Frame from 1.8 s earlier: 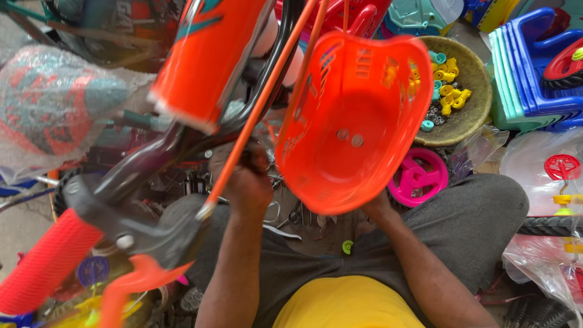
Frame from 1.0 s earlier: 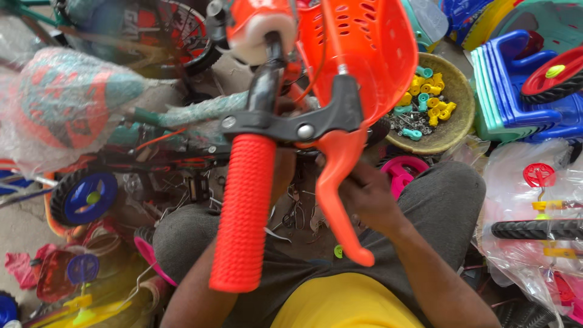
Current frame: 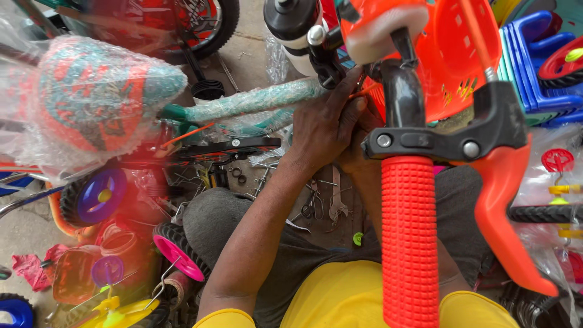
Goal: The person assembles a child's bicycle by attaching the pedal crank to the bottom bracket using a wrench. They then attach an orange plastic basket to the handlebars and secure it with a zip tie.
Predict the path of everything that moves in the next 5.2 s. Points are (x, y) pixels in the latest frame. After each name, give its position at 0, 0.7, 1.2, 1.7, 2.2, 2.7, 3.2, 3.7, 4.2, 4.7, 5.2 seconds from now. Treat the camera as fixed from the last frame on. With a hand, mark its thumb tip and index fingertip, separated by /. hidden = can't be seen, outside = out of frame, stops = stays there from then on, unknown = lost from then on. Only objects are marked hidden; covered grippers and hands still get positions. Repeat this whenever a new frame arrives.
child's bicycle with orange basket: (314, 96) (263, 120) (261, 128) (228, 120) (254, 160) (243, 135) (250, 116) (249, 125) (249, 118) (250, 121) (252, 117)
small metal wrench: hidden (338, 180) (378, 188) hidden hidden hidden hidden hidden (341, 55) hidden hidden
left hand: (358, 106)/(354, 73) (310, 138)/(321, 156) (267, 177)/(291, 180) (256, 198)/(286, 192) (171, 264)/(214, 226) (258, 271)/(265, 229) (334, 121)/(310, 119) (328, 123)/(320, 115) (330, 119)/(322, 123) (331, 115)/(319, 122) (335, 118)/(320, 115)
right hand: (343, 138)/(338, 132) (345, 151)/(326, 160) (381, 214)/(381, 231) (376, 13)/(368, 9) (354, 148)/(348, 147) (367, 136)/(362, 136) (374, 65)/(364, 57) (370, 83)/(346, 81) (362, 85)/(352, 79) (360, 89)/(358, 88) (375, 82)/(358, 77)

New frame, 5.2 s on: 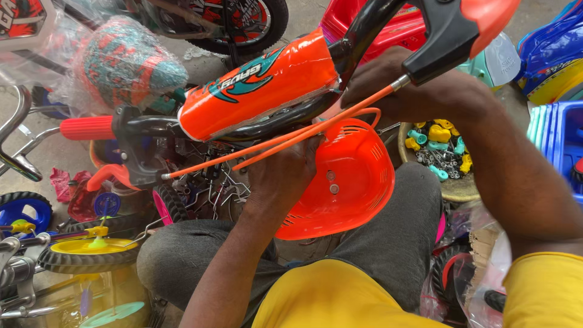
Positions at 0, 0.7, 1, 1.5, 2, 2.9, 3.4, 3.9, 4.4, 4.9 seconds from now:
child's bicycle with orange basket: (251, 109) (255, 111) (259, 109) (263, 107) (254, 111) (255, 109) stops
small metal wrench: hidden hidden hidden (352, 101) (356, 91) hidden hidden (350, 90) (354, 88) (358, 86)
right hand: (372, 120)/(357, 110) (343, 121)/(338, 120) (354, 130)/(338, 122) (352, 121)/(337, 117) (383, 95)/(362, 93) (346, 132)/(340, 122) (372, 110)/(348, 106) (361, 106)/(345, 98) (354, 125)/(345, 117) (352, 109)/(336, 107)

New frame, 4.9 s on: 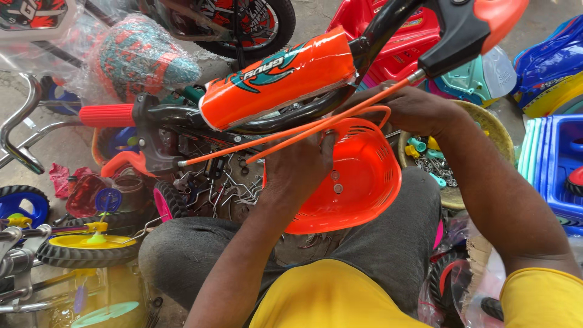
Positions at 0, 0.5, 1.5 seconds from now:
left hand: (333, 136)/(324, 122) (326, 135)/(318, 132) (328, 138)/(321, 136)

